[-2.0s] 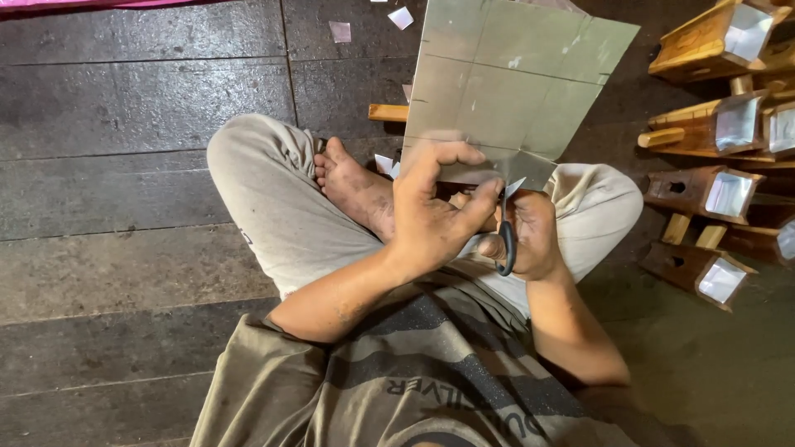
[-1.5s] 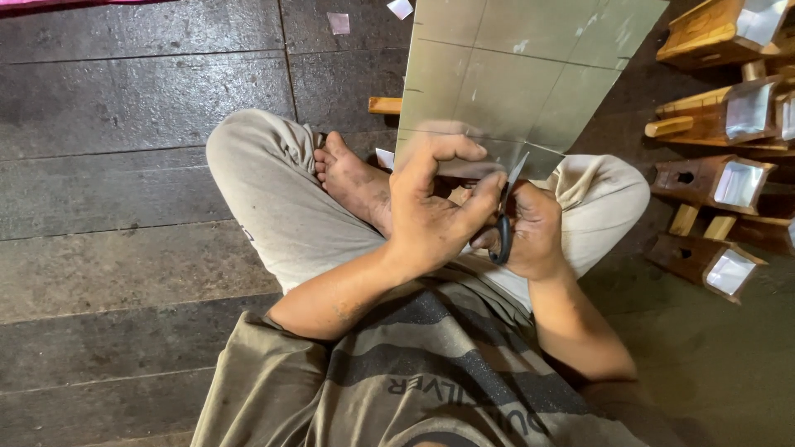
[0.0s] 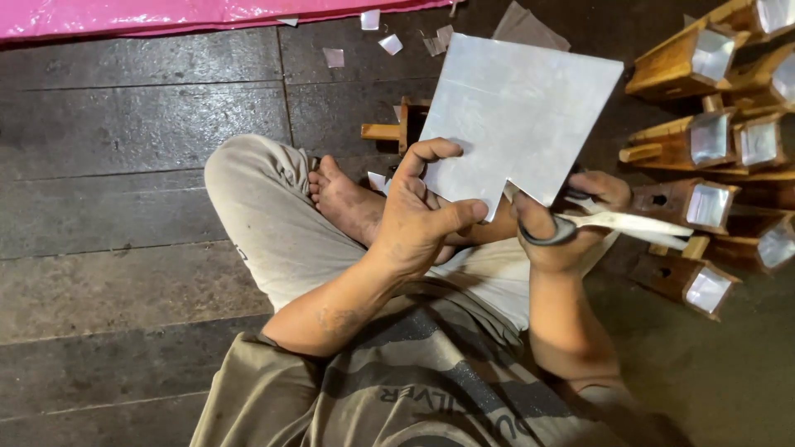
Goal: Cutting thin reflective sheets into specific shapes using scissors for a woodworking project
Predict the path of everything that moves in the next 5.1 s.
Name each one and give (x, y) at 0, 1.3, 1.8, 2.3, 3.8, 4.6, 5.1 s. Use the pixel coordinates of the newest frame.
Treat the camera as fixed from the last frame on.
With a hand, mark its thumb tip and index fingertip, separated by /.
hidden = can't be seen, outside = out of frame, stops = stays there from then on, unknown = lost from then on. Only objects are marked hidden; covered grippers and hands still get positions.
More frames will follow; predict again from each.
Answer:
thin reflective metal sheet: (515, 122) (527, 115) (542, 116) (536, 109) (548, 111) (553, 109) (551, 105)
black-handled scissors: (593, 222) (524, 231) (502, 231) (501, 233) (501, 237) (497, 232) (498, 228)
left hand: (485, 206)/(457, 150) (475, 183)/(464, 155) (479, 198)/(480, 169) (484, 198)/(484, 152) (487, 204)/(494, 158) stops
right hand: (524, 194)/(596, 185) (497, 245)/(499, 244) (447, 256)/(459, 235) (461, 267)/(458, 223) (450, 262)/(462, 237) (440, 261)/(467, 236) (450, 252)/(471, 243)

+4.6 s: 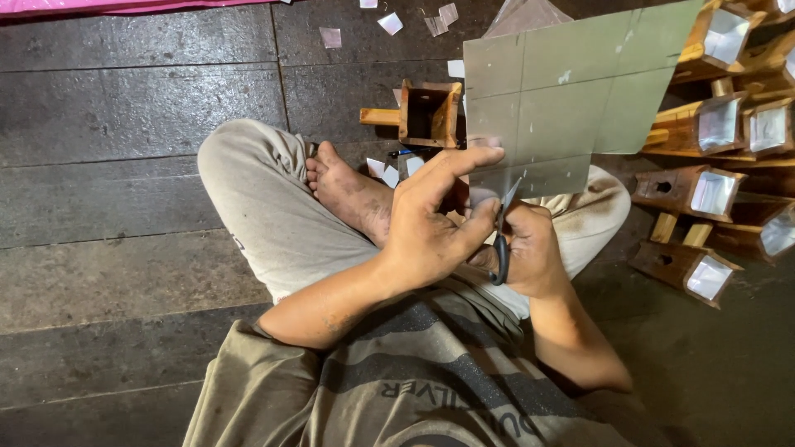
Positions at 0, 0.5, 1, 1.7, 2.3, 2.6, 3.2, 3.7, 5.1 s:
thin reflective metal sheet: (563, 99) (561, 95) (554, 96) (557, 94) (535, 104) (488, 75) (482, 90) (486, 89) (495, 98)
left hand: (493, 199)/(499, 151) (494, 200)/(498, 151) (491, 197)/(492, 148) (491, 192)/(488, 137) (472, 160)/(476, 123) (477, 162)/(467, 134) (483, 174)/(469, 136) (483, 179)/(471, 140) (488, 190)/(477, 147)
right hand: (441, 256)/(468, 230) (451, 247)/(473, 237) (458, 235)/(478, 235) (456, 249)/(471, 234) (441, 260)/(458, 232) (442, 273)/(455, 235) (454, 252)/(457, 218) (454, 258)/(452, 207) (464, 260)/(464, 218)

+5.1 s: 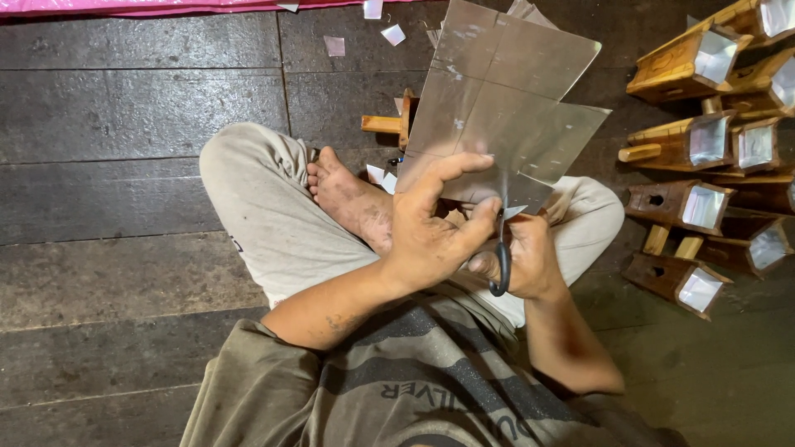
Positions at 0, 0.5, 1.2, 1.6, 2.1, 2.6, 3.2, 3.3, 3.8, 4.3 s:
thin reflective metal sheet: (499, 106) (497, 103) (494, 103) (494, 103) (488, 102) (485, 103) (505, 131) (513, 136) (508, 138) (528, 136)
black-handled scissors: (502, 238) (498, 229) (498, 228) (496, 226) (496, 225) (495, 226) (500, 217) (511, 222) (587, 255) (597, 195)
left hand: (490, 194)/(481, 152) (491, 191)/(480, 146) (493, 196)/(477, 149) (496, 196)/(476, 146) (485, 190)/(464, 142) (486, 190)/(463, 139) (488, 204)/(475, 152) (487, 207)/(476, 154) (492, 212)/(483, 170) (489, 230)/(484, 172)
right hand: (464, 264)/(464, 223) (454, 260)/(465, 230) (455, 256)/(468, 236) (453, 250)/(470, 234) (451, 254)/(463, 234) (452, 254)/(467, 239) (485, 194)/(504, 216) (508, 193)/(522, 203) (538, 216)/(588, 214) (554, 215)/(510, 194)

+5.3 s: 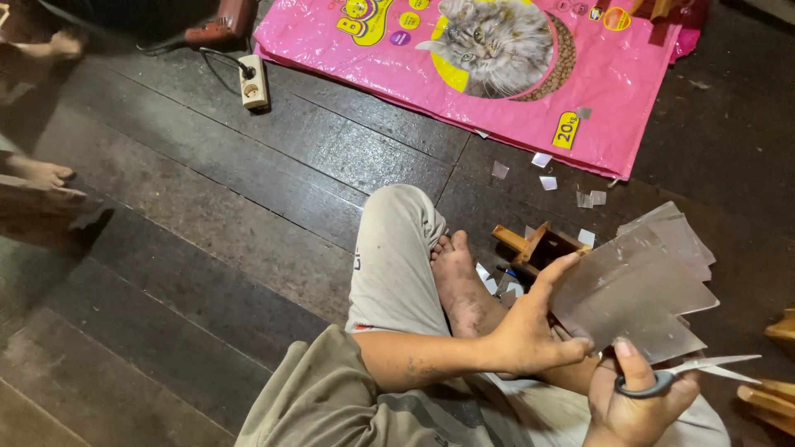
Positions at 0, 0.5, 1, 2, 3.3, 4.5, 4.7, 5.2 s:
thin reflective metal sheet: (634, 296) (640, 305) (641, 300) (647, 261) (649, 270) (655, 275) stops
black-handled scissors: (677, 371) (692, 380) (703, 367) (577, 340) (582, 347) stops
left hand: (588, 345)/(574, 254) (593, 351)/(582, 261) (573, 308)/(587, 274) (579, 297)/(603, 240) (583, 309)/(607, 246) (588, 310)/(609, 246) stops
right hand: (627, 343)/(662, 343) (635, 354)/(672, 364) (648, 344)/(703, 347) (537, 336)/(544, 326) (551, 346)/(551, 332) (540, 348)/(546, 338) (540, 350)/(550, 340) (537, 345)/(553, 338)

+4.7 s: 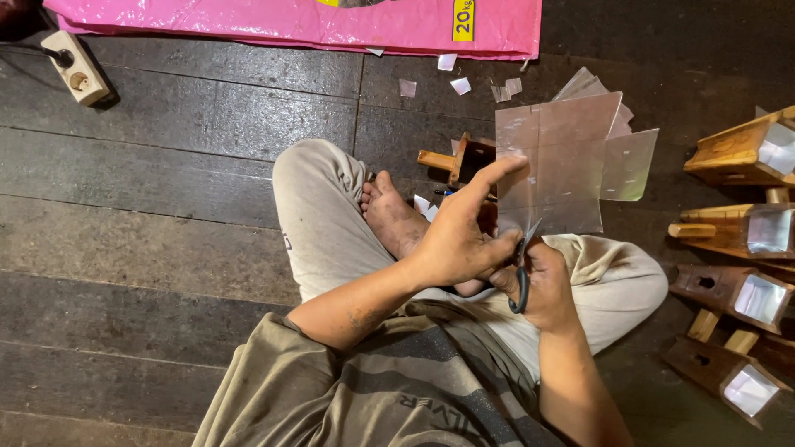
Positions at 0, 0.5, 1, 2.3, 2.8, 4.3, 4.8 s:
thin reflective metal sheet: (568, 165) (569, 162) (561, 161) (518, 156) (530, 160) (535, 160) (544, 169)
left hand: (513, 227)/(516, 155) (515, 227)/(517, 156) (517, 225)/(518, 154) (511, 212)/(499, 178) (517, 213)/(505, 179) (514, 222)/(497, 181) (512, 231)/(501, 190)
right hand: (482, 275)/(490, 260) (477, 273)/(491, 258) (474, 273)/(489, 262) (483, 268)/(491, 257) (491, 271)/(493, 262) (475, 269)/(490, 252) (510, 240)/(525, 253)

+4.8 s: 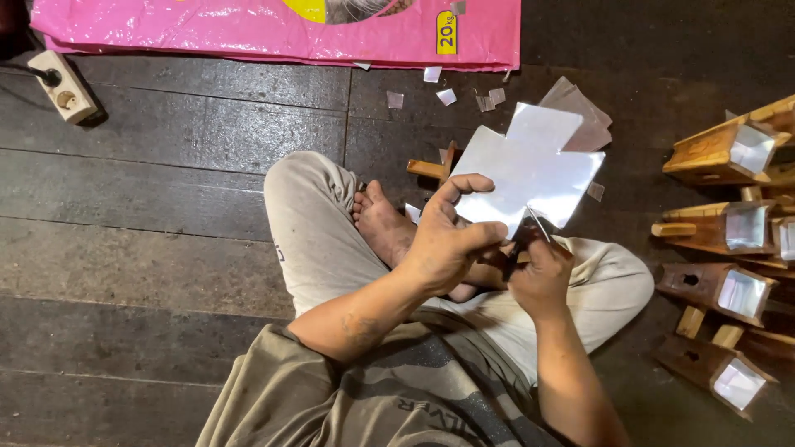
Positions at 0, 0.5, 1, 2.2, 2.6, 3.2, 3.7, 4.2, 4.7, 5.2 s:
thin reflective metal sheet: (528, 171) (526, 175) (535, 196) (530, 168) (538, 172) (545, 173) stops
black-handled scissors: (518, 248) (587, 255) (594, 258) (507, 270) (507, 261) stops
left hand: (500, 231)/(488, 192) (506, 237)/(488, 188) (505, 249)/(484, 182) (491, 221)/(479, 162) (495, 226)/(485, 162) (500, 229)/(494, 161) stops
right hand: (499, 242)/(514, 254) (531, 237)/(590, 235) (519, 245)/(573, 230) (475, 292)/(481, 255) (474, 282)/(478, 236) (465, 283)/(469, 252) (459, 283)/(464, 255) (460, 280)/(477, 255) (459, 279)/(479, 257) (456, 278)/(479, 263)

